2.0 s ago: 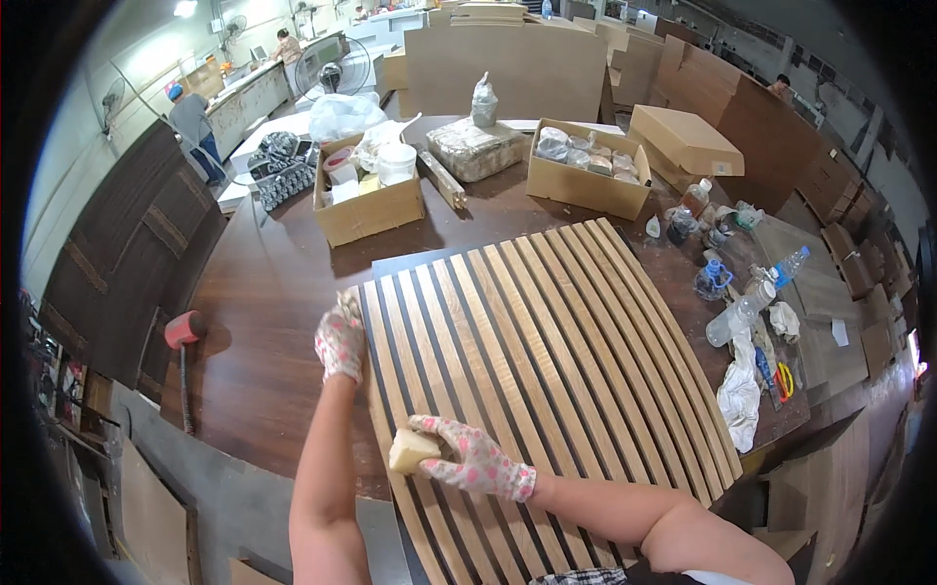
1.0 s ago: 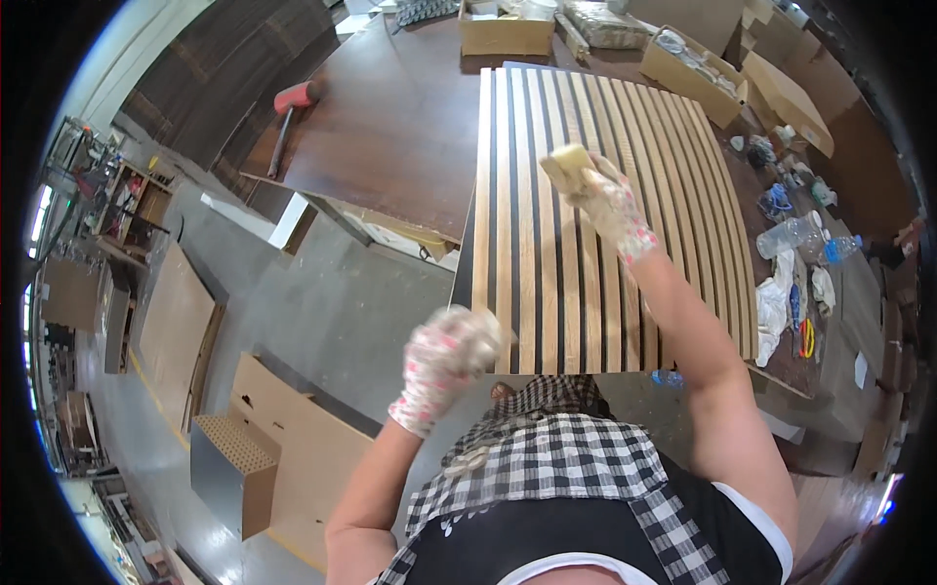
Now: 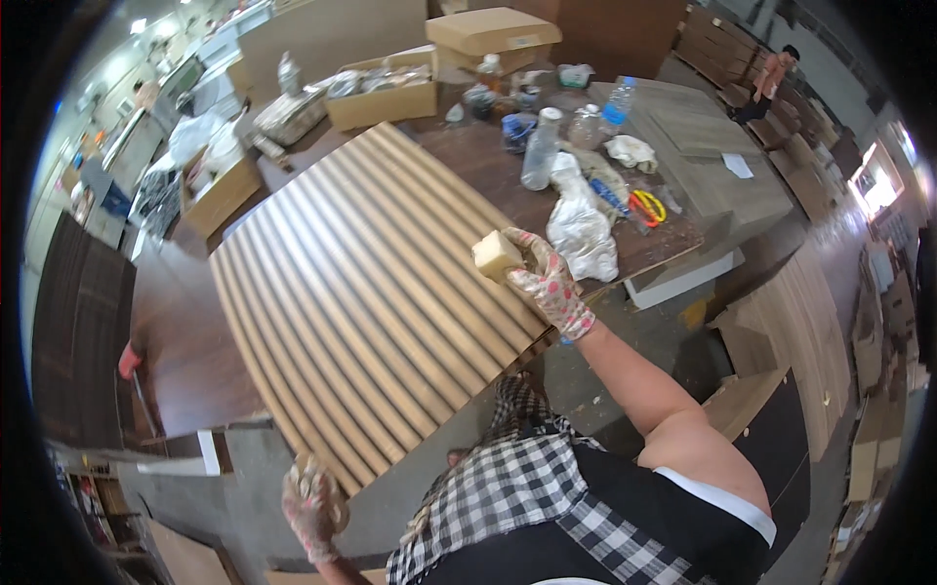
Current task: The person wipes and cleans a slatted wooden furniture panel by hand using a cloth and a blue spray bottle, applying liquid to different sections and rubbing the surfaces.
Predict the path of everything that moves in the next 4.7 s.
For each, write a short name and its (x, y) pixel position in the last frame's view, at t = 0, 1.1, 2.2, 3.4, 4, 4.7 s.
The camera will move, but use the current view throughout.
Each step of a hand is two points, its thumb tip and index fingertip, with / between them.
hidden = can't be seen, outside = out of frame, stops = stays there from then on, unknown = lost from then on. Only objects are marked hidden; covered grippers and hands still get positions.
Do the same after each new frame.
slatted wooden panel: (373, 292) (365, 285) (365, 285) (354, 302) (364, 308) (347, 300)
yellow sponge block: (496, 254) (627, 139) stops
cream wiping cloth: (325, 490) (408, 300) (420, 295) (273, 457) (298, 455) (447, 239)
blue-handled scraper: (612, 199) (612, 199) (554, 209) (514, 225) (510, 214) (419, 109)
left hand: (314, 477)/(299, 463) (397, 289)/(386, 291) (423, 282)/(407, 278) (259, 453)/(244, 444) (287, 447)/(263, 444) (436, 235)/(424, 220)
right hand: (514, 271)/(512, 233) (614, 174)/(613, 168) (537, 216)/(551, 210) (504, 235)/(493, 224) (502, 223)/(489, 220) (392, 106)/(399, 107)

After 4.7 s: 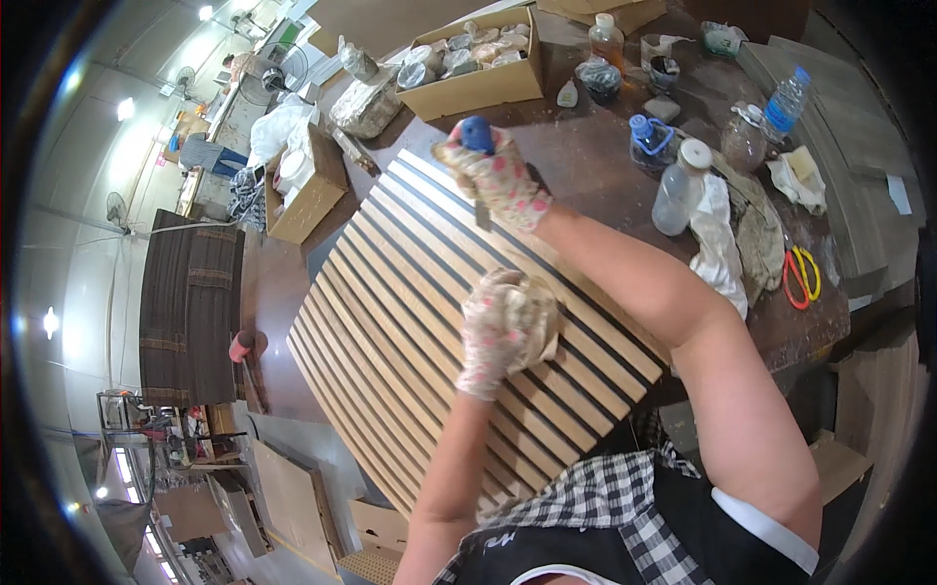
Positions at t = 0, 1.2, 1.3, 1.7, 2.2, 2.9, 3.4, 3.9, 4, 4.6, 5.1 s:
cream wiping cloth: (533, 317) (558, 327) (540, 331) (550, 328) (556, 328) (557, 330) (566, 330) (559, 327) (554, 327) (560, 329) (566, 328)
blue-handled scraper: (477, 151) (418, 119) (411, 142) (404, 127) (385, 129) (401, 119) (392, 105) (385, 111) (397, 128) (392, 146) (386, 131)
left hand: (520, 309)/(506, 289) (553, 325)/(536, 300) (546, 327)/(530, 303) (547, 329)/(532, 303) (552, 331)/(538, 303) stops
right hand: (438, 149)/(450, 145) (412, 118)/(404, 125) (398, 134)/(396, 140) (389, 124)/(386, 127) (358, 128)/(371, 129) (374, 116)/(383, 119) (381, 107)/(382, 113) (368, 115)/(373, 120) (378, 132)/(387, 132) (367, 153)/(378, 155) (368, 141)/(372, 140)

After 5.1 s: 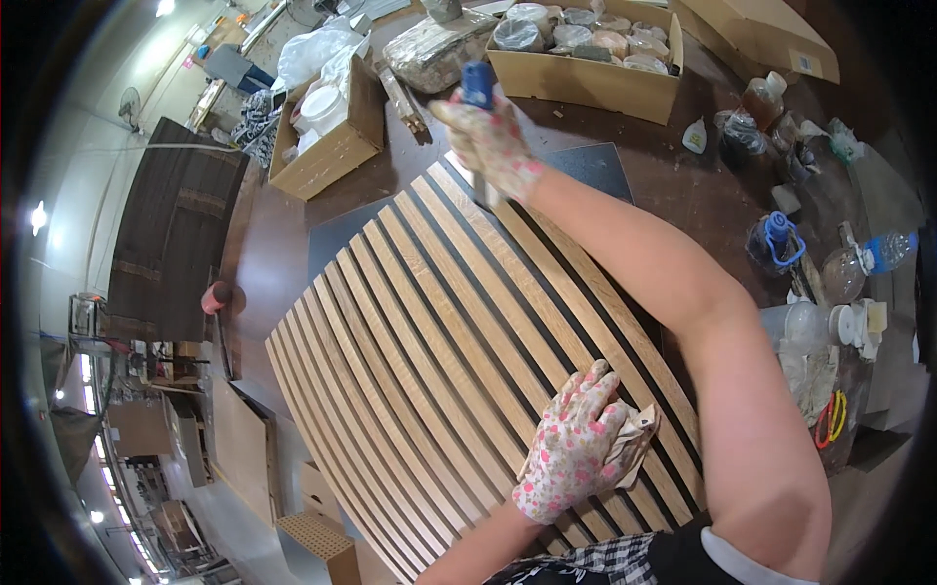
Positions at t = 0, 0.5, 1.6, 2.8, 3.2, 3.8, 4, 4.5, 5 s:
cream wiping cloth: (632, 442) (641, 437) (635, 442) (632, 450) (622, 442) (543, 437) (516, 420) (524, 399) (512, 395)
blue-handled scraper: (477, 99) (436, 117) (443, 112) (417, 93) (476, 126) (570, 214) (716, 410) (739, 499) (731, 491)
left hand: (617, 440)/(617, 409) (630, 436)/(625, 407) (615, 448)/(624, 402) (624, 448)/(628, 401) (619, 438)/(616, 409) (496, 436)/(511, 384) (470, 414)/(469, 372) (476, 370)/(499, 348) (510, 383)/(501, 343)
right hand: (446, 106)/(450, 105) (401, 127)/(406, 129) (424, 97)/(426, 109) (389, 102)/(401, 105) (433, 135)/(448, 136) (528, 213)/(533, 214) (674, 423)/(678, 413) (722, 502)/(699, 497) (711, 509)/(698, 492)

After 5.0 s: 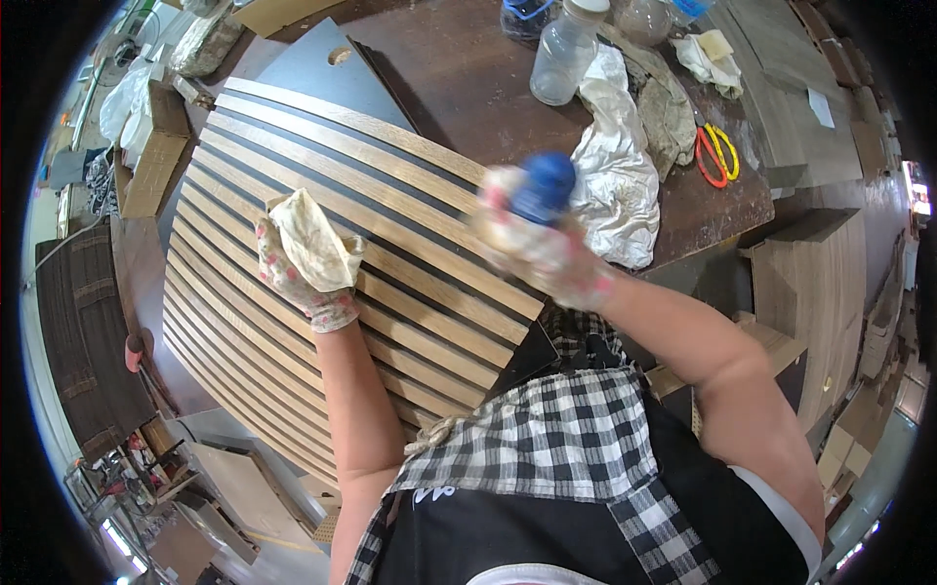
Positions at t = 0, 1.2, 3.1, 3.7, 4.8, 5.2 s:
cream wiping cloth: (315, 241) (315, 238) (354, 200) (347, 214) (352, 217) (351, 221)
blue-handled scraper: (540, 193) (403, 116) (481, 180) (610, 177) (626, 200) (555, 143)
left hand: (299, 227)/(287, 205) (350, 216)/(281, 200) (323, 189)/(301, 182) (285, 210)/(300, 187) (299, 200)/(309, 186) (283, 217)/(301, 194)
right hand: (521, 220)/(501, 216) (379, 182)/(382, 169) (435, 213)/(438, 215) (555, 176)/(556, 199) (571, 202)/(583, 216) (485, 138)/(481, 155)

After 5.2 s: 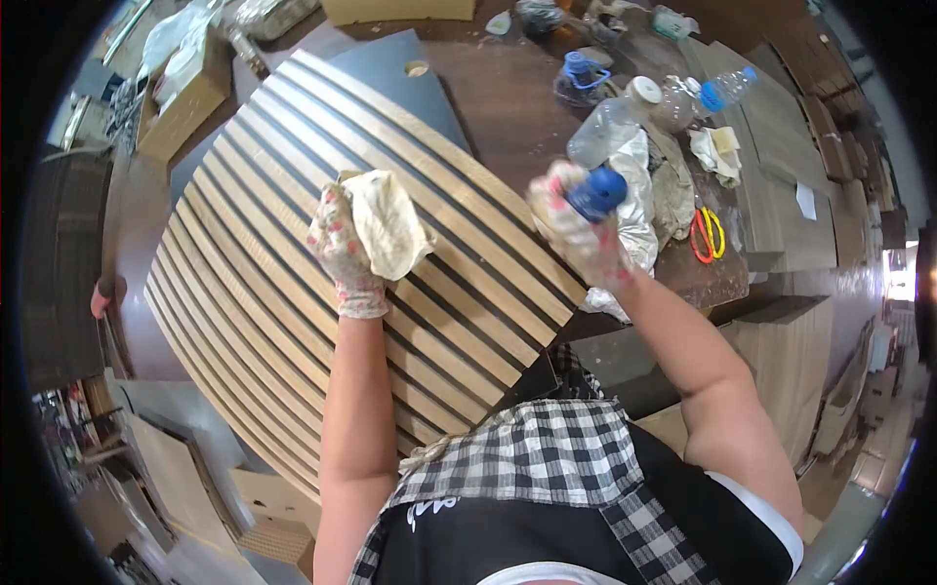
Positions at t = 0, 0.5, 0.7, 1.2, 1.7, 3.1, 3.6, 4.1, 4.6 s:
cream wiping cloth: (387, 222) (326, 226) (267, 282) (328, 281) (336, 277) (340, 270) (325, 275) (334, 274) (336, 278)
blue-handled scraper: (593, 197) (654, 226) (594, 248) (560, 249) (593, 295) (557, 336) (546, 343) (496, 212) (532, 242)
left hand: (322, 198)/(343, 183) (280, 224)/(295, 186) (222, 272)/(233, 241) (309, 259)/(297, 244) (321, 261)/(299, 242) (316, 255)/(295, 237) (303, 253)/(286, 239) (313, 256)/(295, 243) (314, 263)/(292, 247)
right hand: (538, 179)/(525, 193) (615, 211)/(601, 228) (569, 271)/(546, 248) (518, 253)/(514, 261) (565, 300)/(551, 305) (555, 311)/(506, 319) (550, 303)/(508, 327) (441, 255)/(445, 231) (473, 262)/(465, 258)

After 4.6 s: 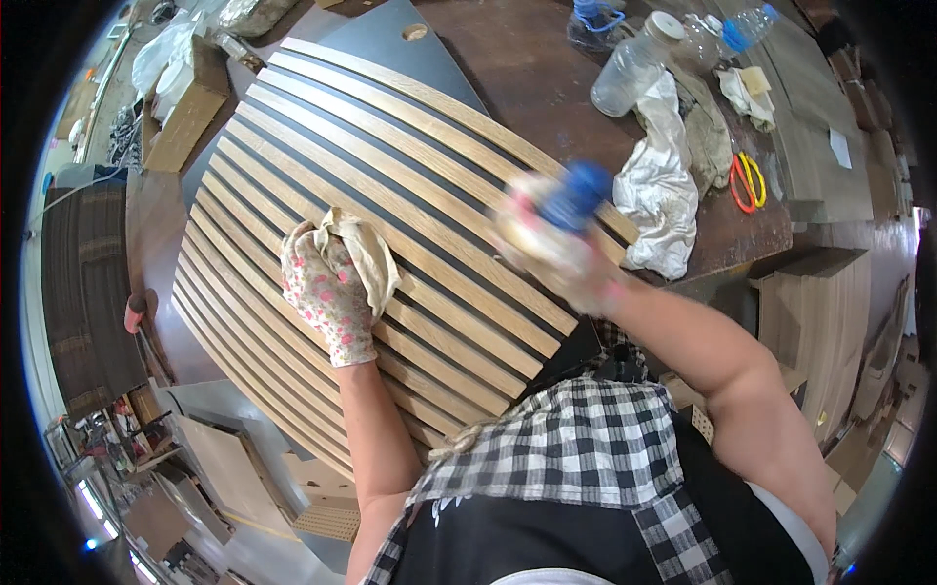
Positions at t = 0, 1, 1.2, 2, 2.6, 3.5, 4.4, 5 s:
cream wiping cloth: (365, 256) (360, 263) (362, 263) (367, 248) (369, 249) (369, 246) (373, 238) (370, 238)
blue-handled scraper: (572, 199) (468, 110) (544, 177) (577, 205) (551, 177) (578, 209) (620, 293) (635, 265)
left hand: (341, 243)/(315, 230) (342, 245)/(322, 235) (338, 249)/(317, 235) (341, 236)/(320, 225) (339, 233)/(318, 221) (338, 232)/(317, 222) (336, 225)/(317, 214) (335, 222)/(314, 215)
right hand: (508, 226)/(499, 222) (432, 162)/(433, 176) (496, 183)/(476, 192) (531, 238)/(518, 230) (501, 187)/(501, 186) (534, 230)/(516, 206) (633, 256)/(602, 268) (616, 236)/(591, 253)

